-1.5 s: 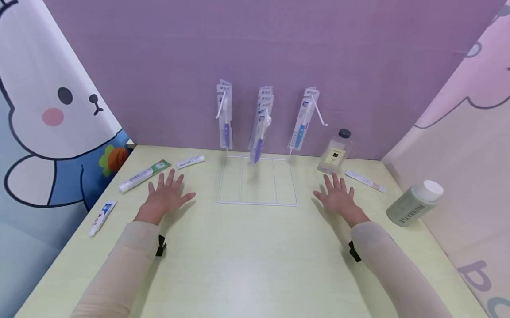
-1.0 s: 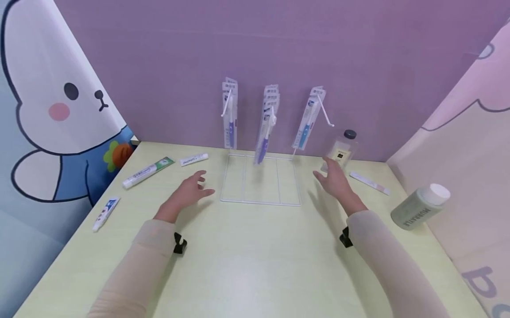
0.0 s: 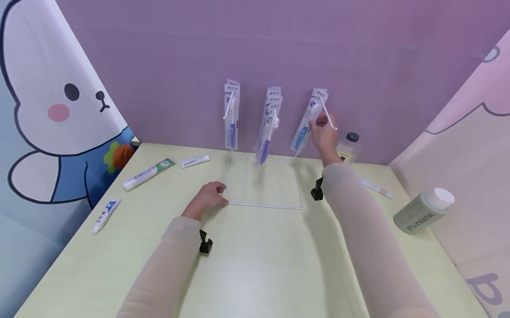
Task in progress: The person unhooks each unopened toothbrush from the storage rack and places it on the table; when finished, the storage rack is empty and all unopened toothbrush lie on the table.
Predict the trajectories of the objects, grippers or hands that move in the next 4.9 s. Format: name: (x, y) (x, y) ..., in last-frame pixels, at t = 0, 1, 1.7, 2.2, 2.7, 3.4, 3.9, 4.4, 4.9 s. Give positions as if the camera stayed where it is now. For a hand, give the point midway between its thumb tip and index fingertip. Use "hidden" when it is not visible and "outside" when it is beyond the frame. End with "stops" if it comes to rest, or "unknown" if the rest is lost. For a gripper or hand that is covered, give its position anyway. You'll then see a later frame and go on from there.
packaged blue toothbrush: (307, 125) (331, 164) (320, 202) (320, 206) stops
packaged purple toothbrush: hidden (310, 119) (310, 119) (310, 119) (310, 119) (310, 118) (308, 120) (330, 127) (338, 171)
right hand: (313, 119) (337, 147) (321, 184) (319, 192) (321, 179) (314, 119) (312, 117) (334, 121) (342, 157)

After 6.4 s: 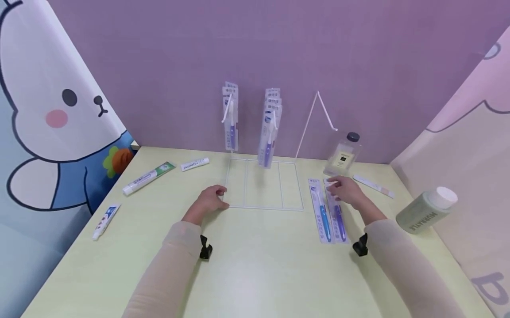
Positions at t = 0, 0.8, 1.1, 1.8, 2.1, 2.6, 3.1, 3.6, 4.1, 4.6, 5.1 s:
packaged purple toothbrush: (271, 138) (271, 138) (270, 138) (300, 164) (300, 197) (302, 242) (302, 259) stops
right hand: (327, 184) (274, 129) (273, 126) (306, 144) (308, 171) (304, 212) (302, 229) (305, 219) (291, 168) (280, 131) (270, 122)

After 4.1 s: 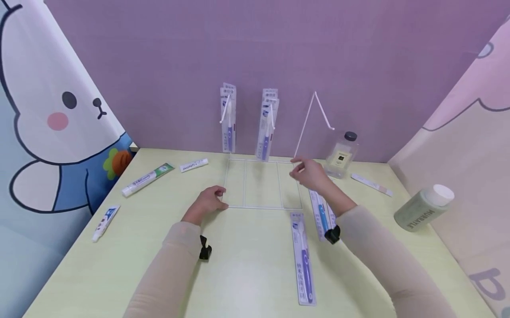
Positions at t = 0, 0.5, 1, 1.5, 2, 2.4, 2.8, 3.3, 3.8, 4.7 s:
packaged purple toothbrush: (267, 131) (267, 131) (267, 132) (278, 130) (284, 162) (280, 205) (279, 236) (280, 255) (279, 259) (279, 259)
right hand: (289, 167) (278, 131) (268, 122) (281, 119) (289, 144) (285, 179) (283, 207) (282, 224) (283, 224) (273, 134)

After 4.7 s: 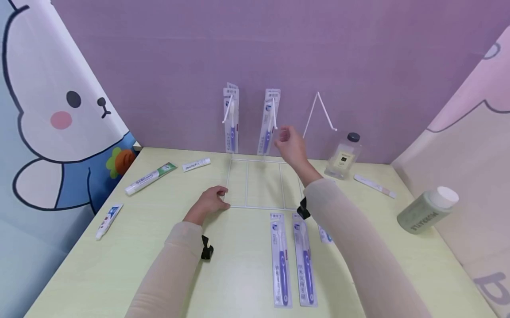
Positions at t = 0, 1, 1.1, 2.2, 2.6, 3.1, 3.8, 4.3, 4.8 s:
packaged purple toothbrush: (269, 122) (269, 124) (270, 126) (261, 213) (258, 240) (258, 254) stops
right hand: (276, 135) (271, 117) (273, 116) (267, 188) (263, 212) (262, 225) (269, 198) (273, 131) (270, 114)

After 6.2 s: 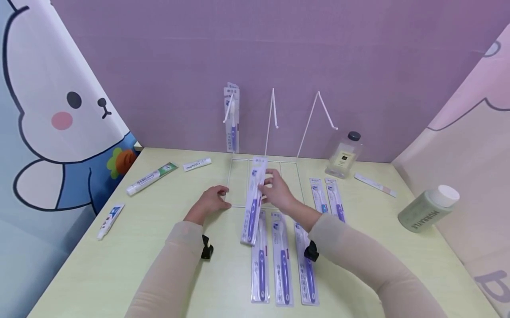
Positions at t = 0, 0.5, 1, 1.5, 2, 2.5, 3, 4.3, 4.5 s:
packaged purple toothbrush: (254, 201) (238, 238) (238, 252) stops
packaged purple toothbrush: (232, 120) (232, 120) (232, 120) (232, 120) (232, 120) (232, 120) (232, 120) (237, 126) (241, 131)
left hand: (227, 197) (228, 198) (227, 197) (227, 197) (227, 197) (227, 198) (222, 152) (231, 118) (234, 122)
right hand: (260, 178) (244, 209) (242, 222) (248, 222) (289, 195) (296, 197) stops

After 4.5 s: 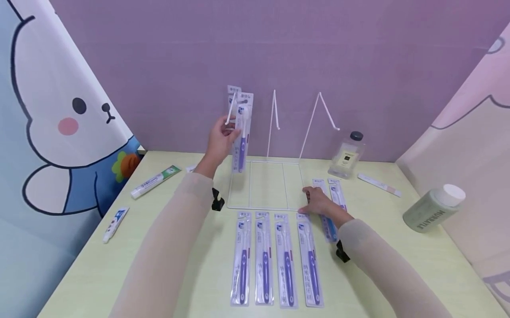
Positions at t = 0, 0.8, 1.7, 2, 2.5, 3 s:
packaged purple toothbrush: (242, 133) (214, 188) (215, 200) (214, 206) stops
packaged purple toothbrush: (232, 108) (232, 108) (232, 108) (232, 108) (232, 108) (235, 118)
left hand: (236, 125) (211, 171) (211, 184) (209, 183) (223, 143) (230, 119)

